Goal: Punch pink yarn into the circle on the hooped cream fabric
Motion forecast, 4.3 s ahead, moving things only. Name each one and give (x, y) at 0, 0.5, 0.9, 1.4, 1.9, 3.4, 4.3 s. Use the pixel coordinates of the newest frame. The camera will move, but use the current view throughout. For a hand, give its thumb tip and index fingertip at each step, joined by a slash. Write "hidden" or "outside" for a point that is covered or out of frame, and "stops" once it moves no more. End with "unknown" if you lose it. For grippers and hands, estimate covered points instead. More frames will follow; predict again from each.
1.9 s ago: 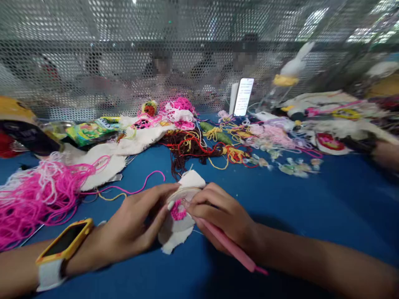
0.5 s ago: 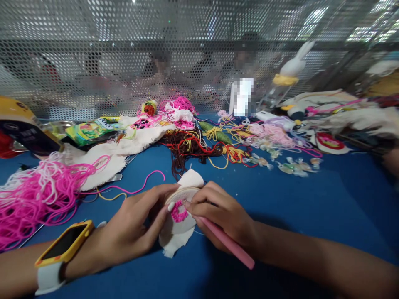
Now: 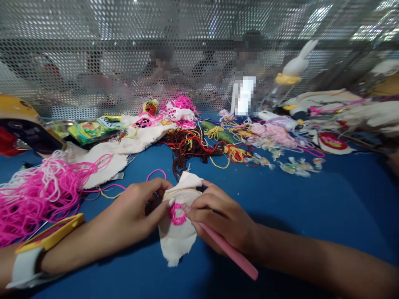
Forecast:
embroidery hoop with cream fabric: (180, 216) (185, 205) stops
pink-handled needle tool: (227, 248) (237, 235) (240, 235) (244, 232) (224, 226) (248, 236) (238, 233)
left hand: (172, 201)/(176, 199) (176, 192)/(172, 191) (175, 191)/(172, 190) (175, 192)/(171, 193) (176, 198)/(174, 197) (172, 198)/(175, 194) (174, 196)/(175, 193)
right hand: (194, 220)/(191, 224) (206, 213)/(200, 212) (207, 214)/(202, 210) (208, 210)/(205, 210) (197, 209)/(193, 210) (209, 215)/(210, 216) (203, 213)/(203, 214)

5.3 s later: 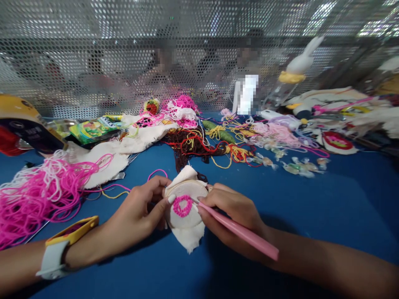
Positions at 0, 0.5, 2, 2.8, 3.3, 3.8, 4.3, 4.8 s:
embroidery hoop with cream fabric: (186, 208) (188, 208) (188, 209) (187, 209) (186, 207) (186, 207) (186, 207) (186, 196)
pink-handled needle tool: (235, 228) (256, 231) (261, 229) (249, 232) (232, 225) (230, 220) (233, 218) (229, 223)
right hand: (200, 207)/(203, 217) (215, 207)/(225, 221) (214, 205)/(227, 222) (210, 209)/(219, 221) (200, 210)/(204, 219) (199, 213)/(202, 218) (201, 212)/(207, 218) (198, 209)/(193, 205)

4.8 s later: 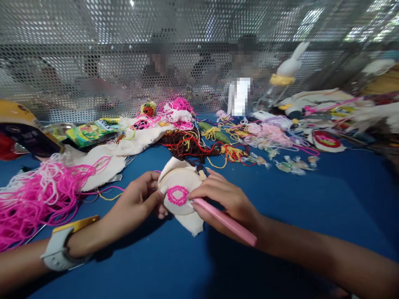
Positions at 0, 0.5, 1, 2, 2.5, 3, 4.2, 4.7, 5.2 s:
pink-handled needle tool: (223, 220) (221, 225) (223, 213) (237, 215) (231, 215) (215, 210) (240, 216) (223, 178) (233, 213)
left hand: (172, 191)/(169, 188) (171, 189)/(168, 190) (170, 188)/(170, 180) (171, 187)/(170, 180) (170, 188)/(170, 183) (167, 193)/(172, 185) (169, 190)/(170, 185) (174, 172)/(169, 182) (147, 223)/(162, 208)
right hand: (194, 208)/(189, 204) (197, 211)/(187, 209) (199, 198)/(200, 202) (208, 202)/(206, 204) (204, 202)/(206, 207) (196, 203)/(191, 205) (209, 200)/(210, 201) (192, 177)/(197, 167) (206, 195)/(199, 187)

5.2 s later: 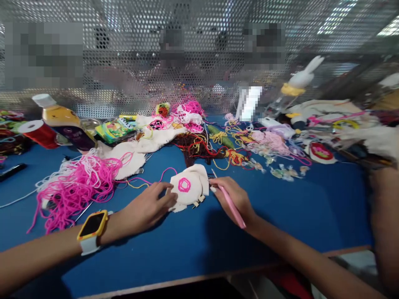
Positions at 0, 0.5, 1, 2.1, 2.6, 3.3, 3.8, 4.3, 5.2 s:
embroidery hoop with cream fabric: (188, 187) (187, 186) (186, 186) (203, 199) stops
pink-handled needle tool: (231, 205) (215, 209) (208, 200) (221, 196) (266, 199) (244, 187) (237, 185) stops
pink yarn strand: (161, 177) (161, 177) (161, 177) (161, 177) (161, 177) (142, 200) (94, 251) (106, 268) (161, 184)
left hand: (168, 206)/(178, 197) (169, 204)/(179, 195) (170, 201)/(176, 187) (197, 187)/(196, 190) (181, 199)/(185, 199) (141, 220)/(148, 221) outside outside/(108, 250) (167, 196)/(169, 152)
right hand: (211, 191)/(207, 185) (195, 201)/(189, 190) (192, 194)/(184, 185) (199, 203)/(196, 183) (228, 177)/(229, 188) (248, 180)/(236, 170) (163, 197)/(150, 197) (150, 212)/(141, 195) (210, 145)/(210, 145)

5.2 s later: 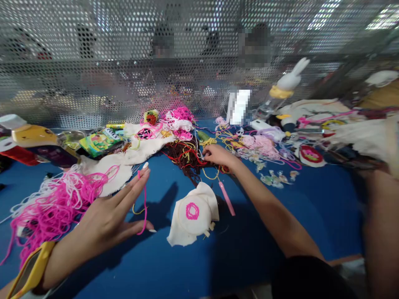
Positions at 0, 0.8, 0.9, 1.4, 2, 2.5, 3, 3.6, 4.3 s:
pink yarn strand: (145, 203) (155, 169) (156, 160) (155, 154) (151, 165) (145, 161) (111, 162) (105, 161) (119, 138)
left hand: (148, 220)/(146, 176) (155, 181)/(155, 137) (153, 169)/(152, 122) (152, 161)/(155, 125) (155, 158)/(158, 159) (147, 153)/(147, 155) (120, 135)/(118, 139) (116, 136)/(115, 139) (118, 154)/(136, 121)
right hand: (199, 155)/(200, 153) (217, 126)/(212, 126) (211, 132)/(205, 132) (206, 156)/(199, 160) (206, 158)/(200, 161) (210, 157)/(206, 159) (216, 155)/(215, 156) (215, 150)/(213, 153) (213, 130)/(207, 128)

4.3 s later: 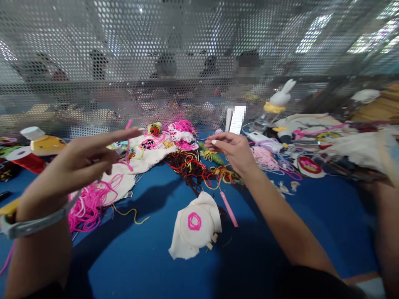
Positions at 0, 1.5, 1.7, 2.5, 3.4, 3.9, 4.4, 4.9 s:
pink yarn strand: (128, 148) (143, 190) (143, 194) (144, 184) (144, 182) (171, 186) stops
left hand: (129, 161)/(146, 133) (186, 165)/(183, 171) (188, 170)/(182, 178) (169, 158)/(172, 165) (168, 157)/(168, 162) (186, 164)/(187, 166) (180, 160)/(185, 164) (188, 163)/(187, 164)
right hand: (213, 142)/(208, 140) (191, 165)/(191, 168) (193, 162)/(194, 162) (194, 160)/(205, 157) (195, 161)/(204, 158) (195, 165)/(197, 162) (197, 170)/(186, 168) (198, 165)/(191, 166)

